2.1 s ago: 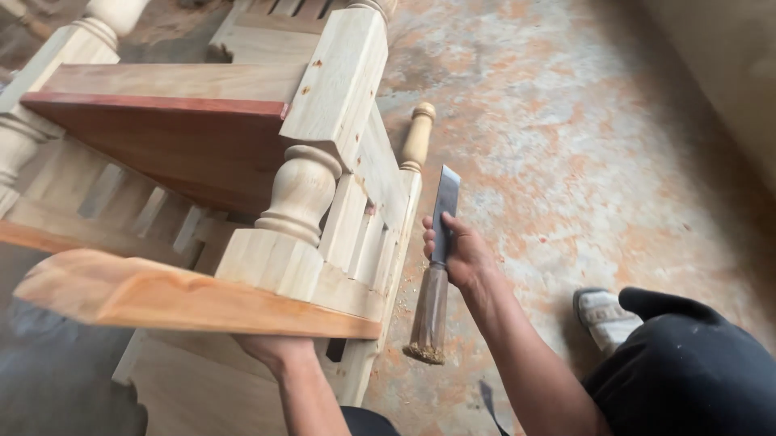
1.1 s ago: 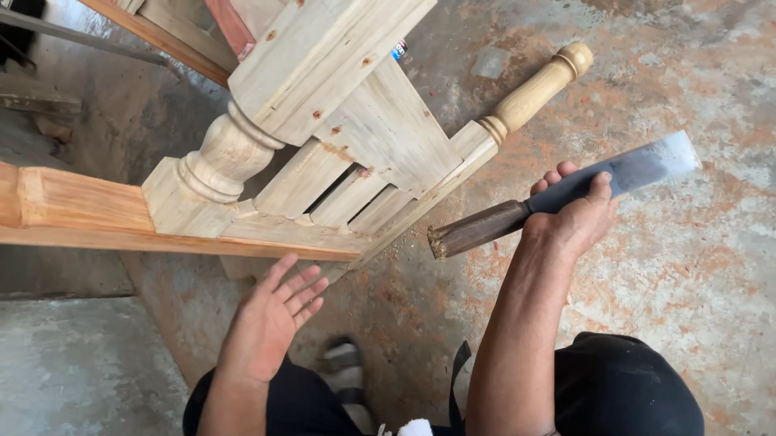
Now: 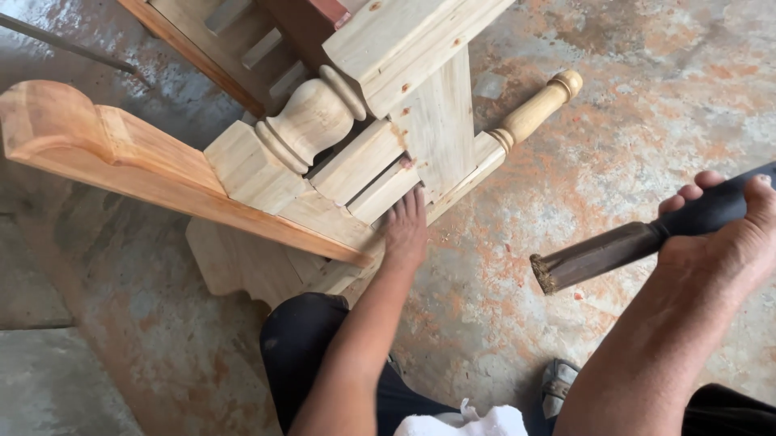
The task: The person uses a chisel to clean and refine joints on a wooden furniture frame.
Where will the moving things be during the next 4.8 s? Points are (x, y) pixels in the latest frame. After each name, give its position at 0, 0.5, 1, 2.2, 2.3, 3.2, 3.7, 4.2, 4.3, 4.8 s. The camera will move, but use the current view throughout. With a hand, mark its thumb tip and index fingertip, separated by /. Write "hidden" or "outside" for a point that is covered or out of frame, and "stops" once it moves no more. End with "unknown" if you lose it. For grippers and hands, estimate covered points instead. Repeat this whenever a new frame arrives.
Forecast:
wide steel chisel with wooden handle: (691, 220) (616, 184) (625, 193) (528, 251) (528, 250) (531, 244) (529, 244) (528, 246) (528, 247) (519, 243)
left hand: (426, 230)/(410, 182) (340, 251)/(369, 226) (390, 215)/(421, 192) (417, 195)/(418, 192) (411, 193)/(414, 190) (440, 200)/(420, 193) (437, 205)/(405, 153) (432, 214)/(404, 157) (429, 214)/(404, 158) (430, 218)/(409, 162)
right hand: (759, 188)/(732, 180) (655, 146)/(641, 150) (663, 155)/(656, 157) (484, 206)/(484, 222) (486, 205)/(485, 222) (490, 197)/(489, 214) (489, 200)/(490, 212) (485, 202)/(488, 216) (484, 203)/(487, 216) (491, 197)/(486, 209)

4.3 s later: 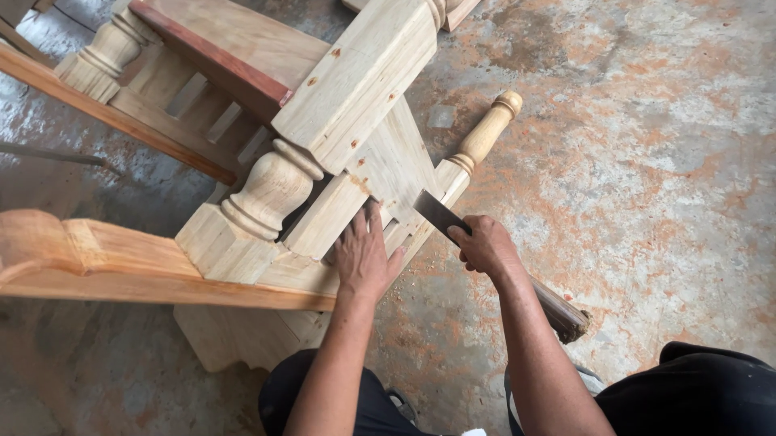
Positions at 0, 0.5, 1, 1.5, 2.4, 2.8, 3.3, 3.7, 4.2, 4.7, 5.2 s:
wide steel chisel with wooden handle: (501, 263) (492, 261) (460, 284) (436, 275) (444, 264) stops
left hand: (402, 248)/(368, 199) (404, 252)/(373, 202) (400, 237)/(424, 233) (378, 222)/(391, 210) (378, 231)/(356, 221) (389, 231)/(345, 219) (387, 228)/(355, 222) (389, 228)/(353, 222) stops
right hand: (452, 229)/(458, 240) (456, 223)/(455, 233) (422, 279)/(427, 241) (427, 291)/(428, 244) (439, 284)/(441, 237) stops

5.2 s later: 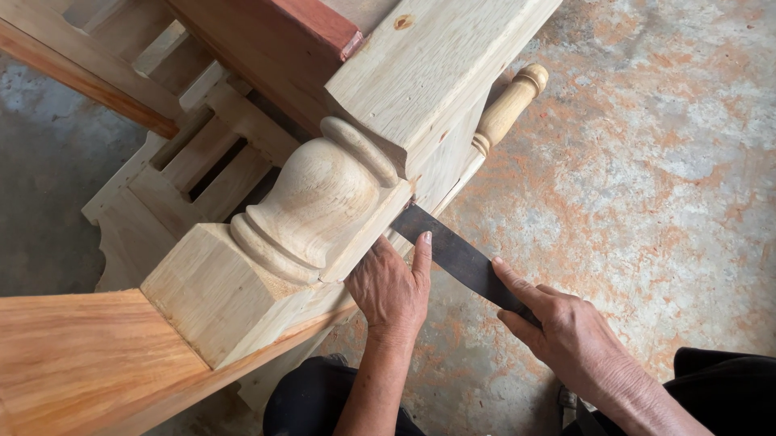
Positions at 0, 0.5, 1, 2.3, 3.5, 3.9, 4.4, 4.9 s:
wide steel chisel with wooden handle: (501, 293) (499, 291) (496, 290) (500, 273) (493, 274) (491, 276) (483, 271) (488, 260)
left hand: (426, 235)/(364, 222) (425, 233)/(364, 223) (420, 232)/(361, 221) (428, 231)/(357, 213) (425, 226)/(356, 213) (424, 227)/(357, 216) (415, 214)/(349, 201) (416, 209)/(355, 200)
right hand: (497, 318)/(495, 256) (494, 317)/(494, 257) (490, 314)/(490, 253) (499, 299)/(496, 243) (492, 300)/(491, 244) (490, 299)/(488, 244) (480, 291)/(481, 237) (487, 283)/(487, 227)

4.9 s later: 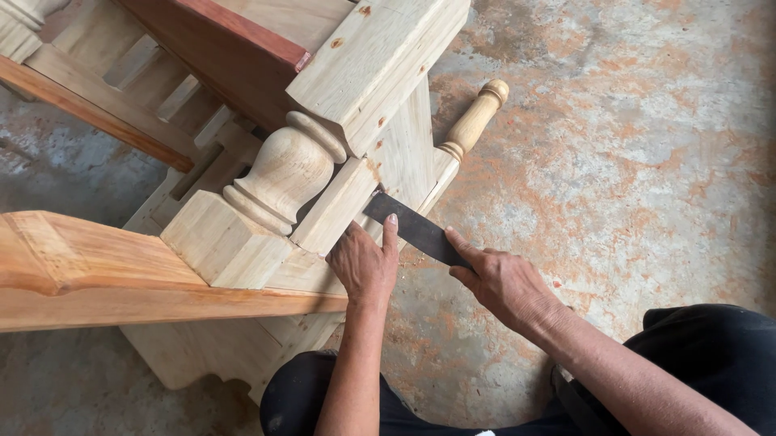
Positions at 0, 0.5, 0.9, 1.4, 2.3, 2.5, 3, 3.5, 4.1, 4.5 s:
wide steel chisel with wooden handle: (456, 254) (454, 255) (448, 253) (503, 275) (476, 271) (471, 267) (466, 267) stops
left hand: (392, 217)/(343, 216) (393, 218)/(342, 217) (390, 221)/(348, 219) (413, 231)/(370, 204) (398, 230)/(358, 223) stops
right hand: (453, 272)/(451, 226) (452, 274)/(452, 230) (444, 272)/(444, 228) (497, 294)/(496, 247) (476, 292)/(468, 243) (469, 286)/(461, 236) (464, 289)/(459, 240) stops

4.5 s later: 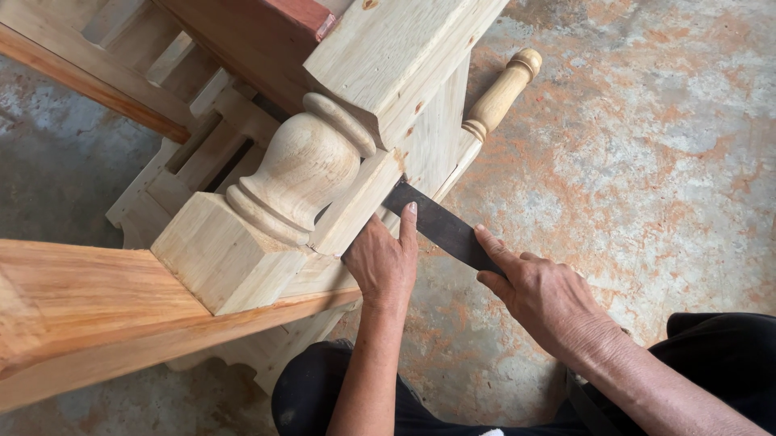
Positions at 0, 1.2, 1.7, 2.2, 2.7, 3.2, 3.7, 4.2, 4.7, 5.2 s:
wide steel chisel with wooden handle: (484, 256) (471, 243) (530, 266) (519, 268) (496, 262) (492, 257) (480, 255) (485, 256) (482, 259) (504, 296)
left hand: (412, 206)/(363, 203) (402, 209)/(369, 206) (448, 215)/(387, 187) (428, 246)/(394, 219) (418, 260)/(380, 204) (411, 267)/(403, 205) (406, 271)/(395, 205) (400, 271)/(400, 204) (409, 274)/(395, 205) (420, 260)/(373, 205)
right hand: (483, 280)/(481, 225) (464, 266)/(464, 214) (526, 288)/(527, 237) (515, 291)/(513, 234) (489, 286)/(490, 231) (484, 282)/(487, 227) (474, 278)/(475, 221) (480, 284)/(483, 227) (478, 282)/(479, 226) (491, 305)/(490, 259)

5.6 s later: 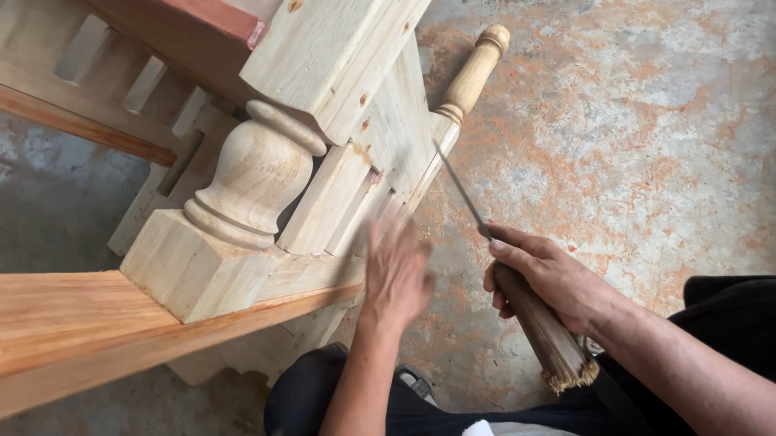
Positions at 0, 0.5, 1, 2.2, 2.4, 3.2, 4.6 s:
wide steel chisel with wooden handle: (501, 254) (493, 255) (466, 243) (365, 279) (360, 275) (356, 269) (462, 268)
left hand: (428, 276)/(426, 242) (419, 243)/(411, 225) (397, 242)/(390, 224) (134, 320)/(126, 267) (148, 323)/(135, 283) (168, 369)/(143, 331) (122, 326)/(103, 288)
right hand: (496, 242)/(483, 230) (468, 231)/(469, 241) (453, 217)/(450, 209) (357, 260)/(381, 233) (359, 257)/(378, 231) (356, 252)/(376, 228) (421, 235)/(432, 247)

